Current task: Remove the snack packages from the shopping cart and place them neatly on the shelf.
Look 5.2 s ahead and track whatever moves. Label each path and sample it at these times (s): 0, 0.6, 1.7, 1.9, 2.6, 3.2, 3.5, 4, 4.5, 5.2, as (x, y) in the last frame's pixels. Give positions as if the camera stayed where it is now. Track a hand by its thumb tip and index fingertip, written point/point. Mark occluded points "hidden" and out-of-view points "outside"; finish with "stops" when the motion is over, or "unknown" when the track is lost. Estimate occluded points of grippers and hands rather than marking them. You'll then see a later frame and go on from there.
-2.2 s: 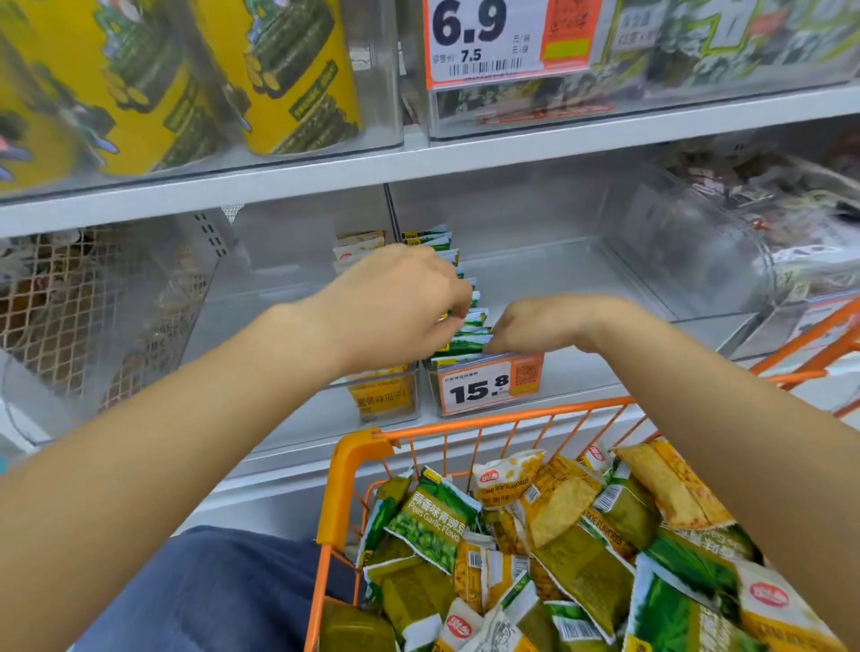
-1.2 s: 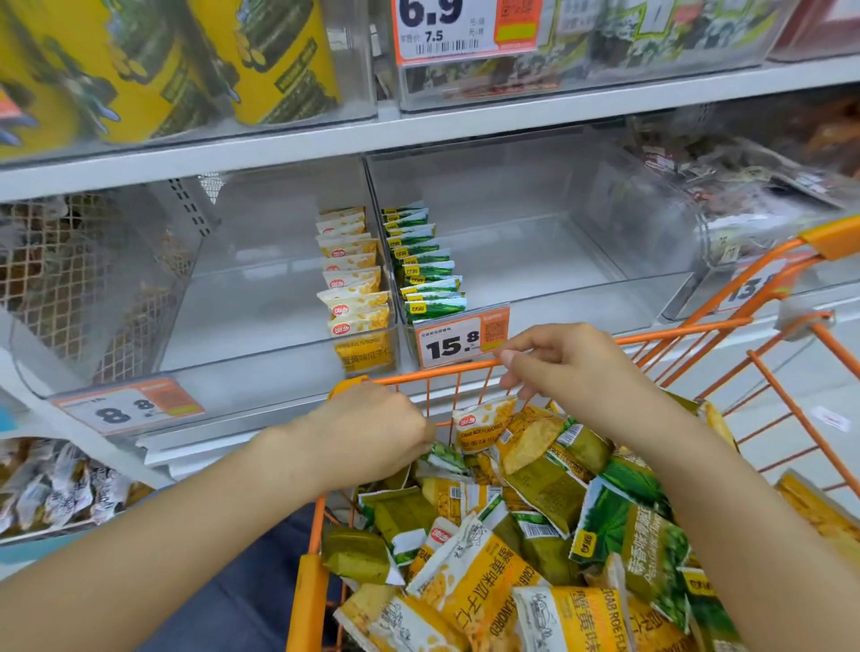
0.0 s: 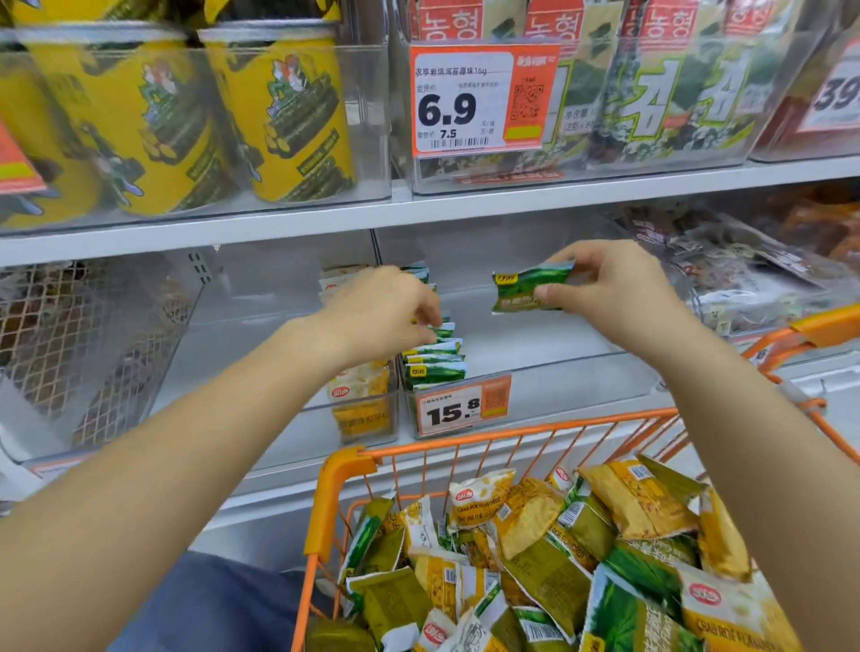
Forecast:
green garlic pea packet: (531, 288) (501, 352) (432, 371) stops
green garlic pea packet: (363, 540) (363, 540) (363, 540) (363, 540) (363, 540) (400, 537) (424, 534) (492, 401) (479, 272) (447, 277)
left hand: (439, 332)/(441, 321) (429, 364)/(423, 362) (402, 331)/(428, 301) (401, 332)/(433, 306) (419, 327)/(429, 288) (382, 499)/(386, 512) (447, 483)/(457, 457) (436, 337)/(436, 332) (420, 322)/(425, 307) (418, 324)/(428, 317)
right hand: (533, 288)/(538, 276) (520, 355)/(509, 355) (455, 306)/(470, 334) (432, 290)/(439, 329) (480, 311)/(472, 327) (491, 439)/(478, 438) (424, 536)/(413, 441) (500, 384)/(485, 387) (485, 266)/(489, 256) (451, 270)/(461, 287)

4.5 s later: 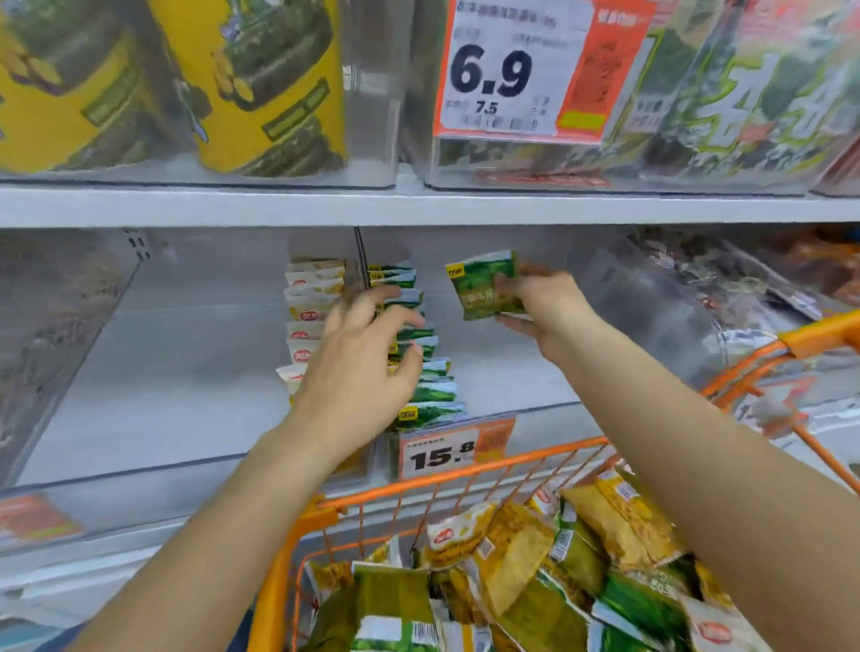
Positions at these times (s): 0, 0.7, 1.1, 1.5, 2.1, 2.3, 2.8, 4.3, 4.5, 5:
green garlic pea packet: (484, 285) (438, 282) (435, 273) stops
green garlic pea packet: (628, 637) (628, 637) (628, 637) (628, 637) (517, 420) (533, 413) (488, 382) (438, 281) stops
green garlic pea packet: (649, 596) (649, 596) (649, 596) (649, 596) (649, 596) (649, 596) (649, 596) (649, 596) (649, 596) (575, 637)
left hand: (412, 342)/(418, 323) (409, 346)/(422, 336) (433, 352)/(428, 313) (480, 630)/(567, 605) (472, 426)/(486, 425) (496, 438)/(498, 418) (459, 361)/(460, 347) (410, 326)/(399, 295) (475, 418)/(477, 391) (510, 530)/(511, 535)
right hand: (491, 278)/(496, 267) (442, 274)/(452, 294) (497, 264)/(491, 269) (536, 482)/(546, 495) (561, 416)/(522, 445) (543, 459)/(528, 433) (491, 403)/(497, 385) (471, 281)/(474, 270) (529, 362)/(540, 376) (536, 598)/(544, 554)

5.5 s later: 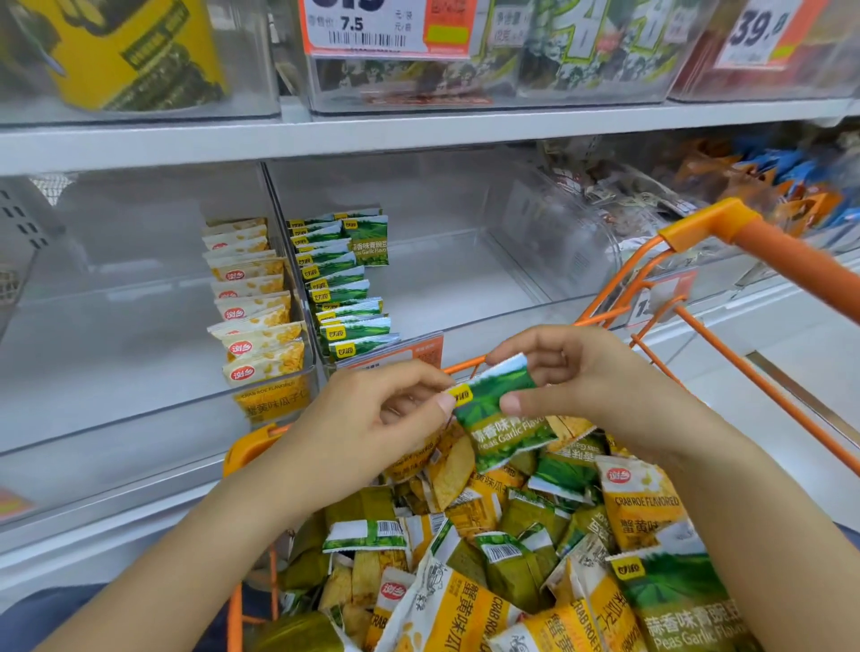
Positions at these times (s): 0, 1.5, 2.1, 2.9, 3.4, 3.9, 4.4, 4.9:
green garlic pea packet: (500, 410) (383, 244) (377, 246) (369, 244) stops
yellow crab roe seed packet: (451, 465) (451, 465) (451, 465) (452, 468) (440, 415) (357, 300) (225, 298) (268, 356)
left hand: (458, 399)/(469, 391) (329, 278)/(305, 222) (332, 284)/(310, 221) (409, 378)/(417, 357) (456, 432)/(460, 407) (241, 300)/(233, 289) (289, 384)/(286, 357) (237, 374)/(235, 376)
right hand: (498, 415)/(486, 372) (374, 247)/(388, 242) (366, 247)/(392, 221) (467, 445)/(437, 430) (435, 372)/(446, 383) (359, 308)/(372, 311) (254, 297)/(227, 278) (271, 349)/(268, 343)

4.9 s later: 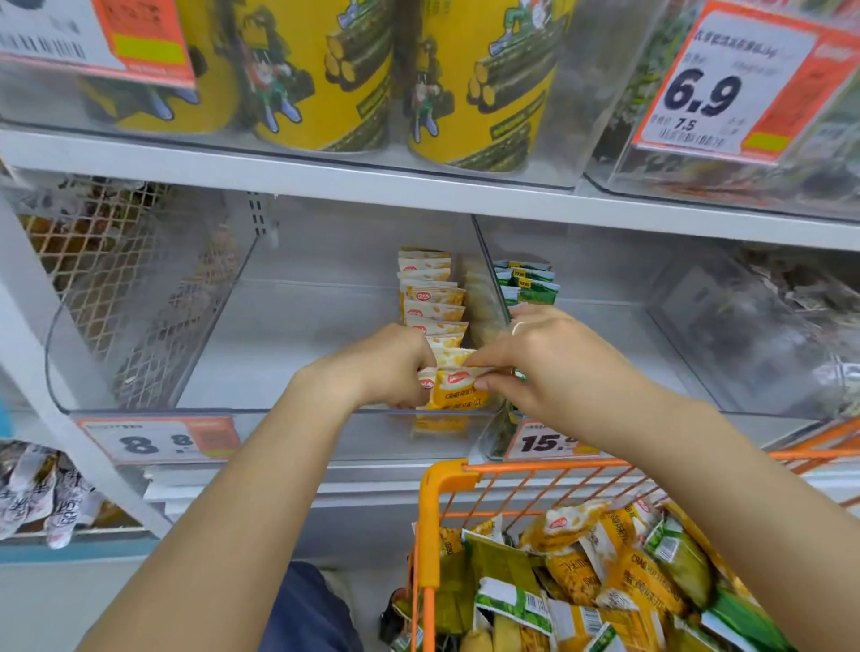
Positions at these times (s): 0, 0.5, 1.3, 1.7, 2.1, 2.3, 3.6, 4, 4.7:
yellow crab roe seed packet: (457, 386) (438, 390) (442, 399) (429, 385) (447, 383) stops
yellow crab roe seed packet: (564, 527) (564, 527) (564, 527) (564, 527) (564, 527) (564, 527) (574, 471) (395, 312) (369, 266)
left hand: (411, 391)/(409, 392) (414, 373)/(418, 366) (393, 380)/(416, 382) (416, 386)/(418, 382) (437, 397)/(416, 389) (412, 282)/(395, 335) (598, 487)/(601, 442) (399, 317)/(402, 297) (366, 262)/(359, 267)
right hand: (475, 384)/(466, 375) (451, 381)/(462, 388) (460, 373)/(451, 388) (446, 386)/(432, 399) (485, 303)/(481, 268) (485, 325)/(488, 300) (614, 443)/(614, 448) (469, 342)/(498, 302) (475, 343)/(490, 314)

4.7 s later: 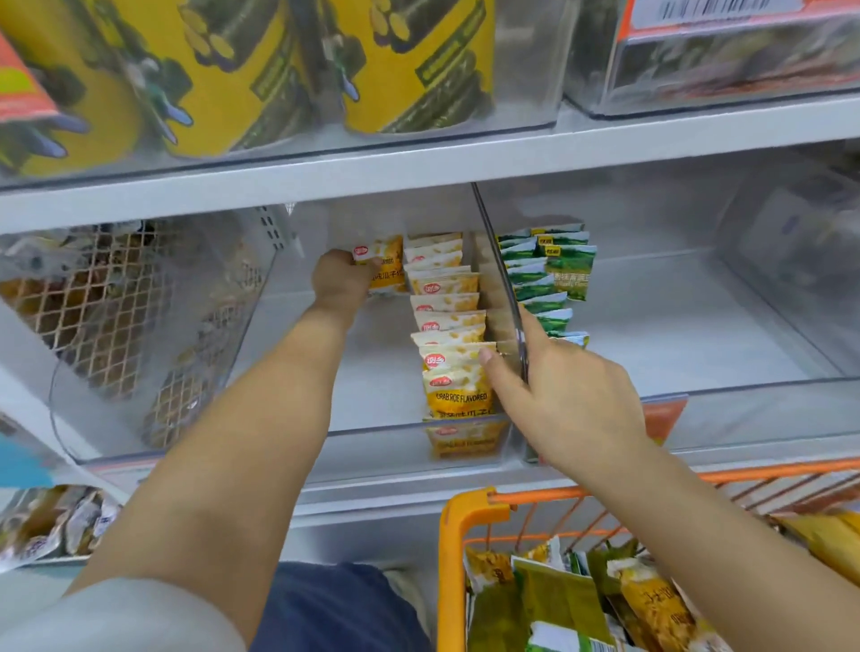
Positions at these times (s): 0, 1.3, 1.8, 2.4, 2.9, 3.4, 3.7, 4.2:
yellow crab roe seed packet: hidden outside (821, 623) (445, 425) (357, 278) (388, 273) (386, 279) (374, 296)
left hand: (376, 260)/(371, 266) outside (700, 537)/(689, 480) (439, 387)/(437, 366) (358, 258)/(331, 271) (391, 269)/(368, 266) (377, 265)/(343, 243) outside
right hand: (483, 337)/(501, 299) (835, 554)/(731, 544) (733, 499)/(712, 489) (563, 377)/(556, 335) (495, 348)/(512, 327) (501, 364)/(523, 358) (484, 359)/(506, 325) (568, 518)/(538, 494)

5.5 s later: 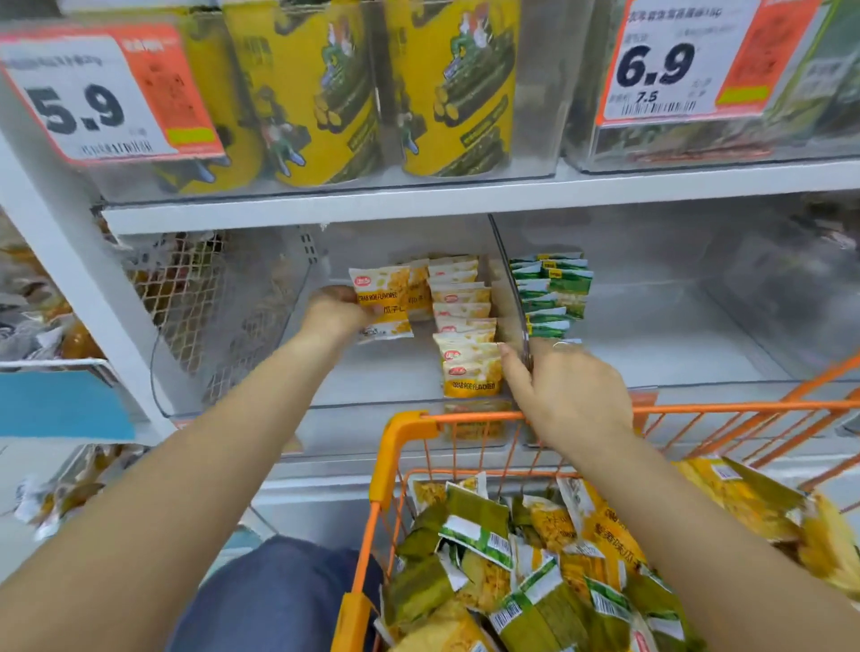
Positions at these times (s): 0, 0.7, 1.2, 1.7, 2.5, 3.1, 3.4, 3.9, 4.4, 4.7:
yellow crab roe seed packet: (382, 302) (409, 301) stops
yellow crab roe seed packet: hidden hidden outside outside (525, 450) (388, 297) (405, 309) (412, 318) stops
yellow crab roe seed packet: outside outside outside outside outside outside outside outside outside (542, 603)
left hand: (380, 308)/(372, 300) (411, 309)/(390, 296) (499, 550)/(518, 531) (470, 640)/(511, 616) (519, 459)/(509, 427) (382, 317)/(377, 310) (394, 319)/(388, 319) (394, 298)/(369, 278) outside/(548, 634) outside/(569, 617)
right hand: (504, 340)/(526, 359) (510, 343)/(535, 375) (524, 423)/(517, 431) (529, 480)/(515, 476) (507, 440)/(504, 409) (496, 360)/(525, 329) (500, 363)/(525, 338) (493, 356)/(520, 303) outside/(584, 624) (556, 590)/(550, 540)

